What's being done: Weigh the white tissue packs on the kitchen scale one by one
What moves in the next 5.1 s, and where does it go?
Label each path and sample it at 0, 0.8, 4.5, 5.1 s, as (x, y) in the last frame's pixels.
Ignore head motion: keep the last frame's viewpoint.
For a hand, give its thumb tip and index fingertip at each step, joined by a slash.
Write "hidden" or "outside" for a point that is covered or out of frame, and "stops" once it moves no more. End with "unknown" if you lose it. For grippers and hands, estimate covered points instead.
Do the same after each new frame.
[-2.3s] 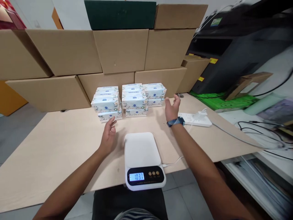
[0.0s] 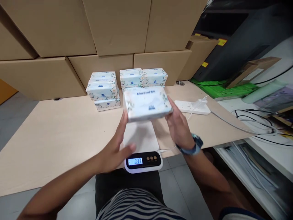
white floral tissue pack: (147, 103) (141, 128) (159, 95) (155, 95)
left hand: (135, 144)/(128, 113) (110, 130)/(116, 115) unknown
right hand: (173, 111)/(167, 95) (183, 156)/(187, 136) (166, 89)/(170, 87) (161, 94)/(164, 91)

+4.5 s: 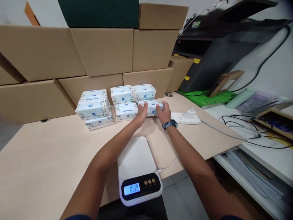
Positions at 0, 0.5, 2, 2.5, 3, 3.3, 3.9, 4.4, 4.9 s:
white floral tissue pack: (126, 111) (126, 111) (126, 111) (126, 111) (125, 114) (126, 114) (140, 145) (143, 150) (143, 150)
right hand: (157, 103)/(161, 100) (153, 107)/(156, 104) (144, 101)/(133, 102) (130, 109)/(132, 113) (130, 112)/(132, 110) (128, 112)/(137, 107) (163, 163)/(178, 137) (171, 168)/(164, 142) (189, 166)/(182, 141)

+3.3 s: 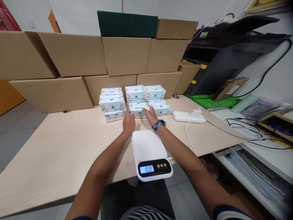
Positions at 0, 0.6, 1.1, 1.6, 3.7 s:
white floral tissue pack: (139, 109) (159, 126) (159, 134) (159, 134) (165, 97)
left hand: (133, 111)/(131, 108) (133, 158)/(129, 126) (123, 141)/(125, 128) (119, 134)/(125, 126) (159, 102)/(152, 99)
right hand: (142, 107)/(149, 104) (177, 143)/(189, 125) (182, 149)/(176, 132) (198, 148)/(191, 131) (166, 98)/(175, 96)

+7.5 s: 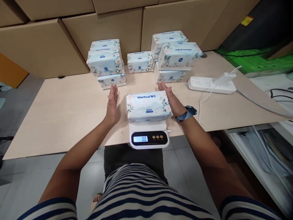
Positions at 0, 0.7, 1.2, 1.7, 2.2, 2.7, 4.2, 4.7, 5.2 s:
white floral tissue pack: (148, 106) (144, 105) (139, 21) (130, 44) (132, 44) (138, 47) stops
white floral tissue pack: (105, 62) (105, 62) (105, 62) (105, 62) (105, 62) (105, 62) (93, 59) (145, 107) (147, 106)
left hand: (106, 95)/(115, 81) (123, 134)/(120, 107) (143, 13)/(128, 2) (133, 40)/(116, 43) (137, 37)/(125, 44) (108, 95)/(111, 88) (77, 65)/(84, 58) (122, 127)/(131, 108) (91, 92)/(100, 87)
right hand: (169, 85)/(159, 79) (162, 116)/(161, 97) (160, 13)/(153, 31) (131, 36)/(139, 37) (139, 48)/(140, 41) (150, 69)/(146, 62) unknown

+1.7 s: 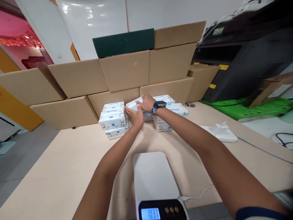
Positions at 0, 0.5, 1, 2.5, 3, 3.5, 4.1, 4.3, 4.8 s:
white floral tissue pack: (136, 105) (138, 105) (142, 106) stops
white floral tissue pack: (113, 120) (113, 120) (113, 120) (109, 121) (154, 168) (156, 164) stops
left hand: (138, 105)/(125, 106) (141, 104)/(132, 106) (118, 151)/(120, 140) (97, 130)/(102, 119) (132, 198)/(141, 166) (103, 149)/(111, 138) (107, 155)/(113, 141) (107, 154)/(113, 140) (132, 182)/(123, 155)
right hand: (136, 102)/(142, 100) (143, 107)/(143, 102) (154, 130)/(150, 123) unknown

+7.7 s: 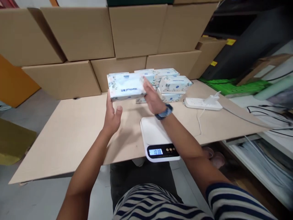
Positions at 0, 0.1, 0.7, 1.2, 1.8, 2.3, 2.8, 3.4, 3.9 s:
white floral tissue pack: (127, 86) (142, 85) (166, 119) (166, 119) (166, 119) (158, 111) (147, 83) stops
left hand: (121, 106)/(112, 88) (133, 121)/(123, 91) (126, 115)/(128, 105) (114, 108)/(109, 97) (128, 112)/(120, 98) (144, 119)/(133, 101) (138, 90)/(131, 80) (124, 117)/(122, 111) (124, 117)/(122, 112)
right hand: (141, 83)/(140, 76) (166, 92)/(162, 78) (202, 113)/(188, 102) (187, 101)/(172, 100) (211, 101)/(187, 96) (169, 123)/(166, 106) (149, 92)/(143, 87) (151, 115)/(147, 112) (149, 116)/(146, 115)

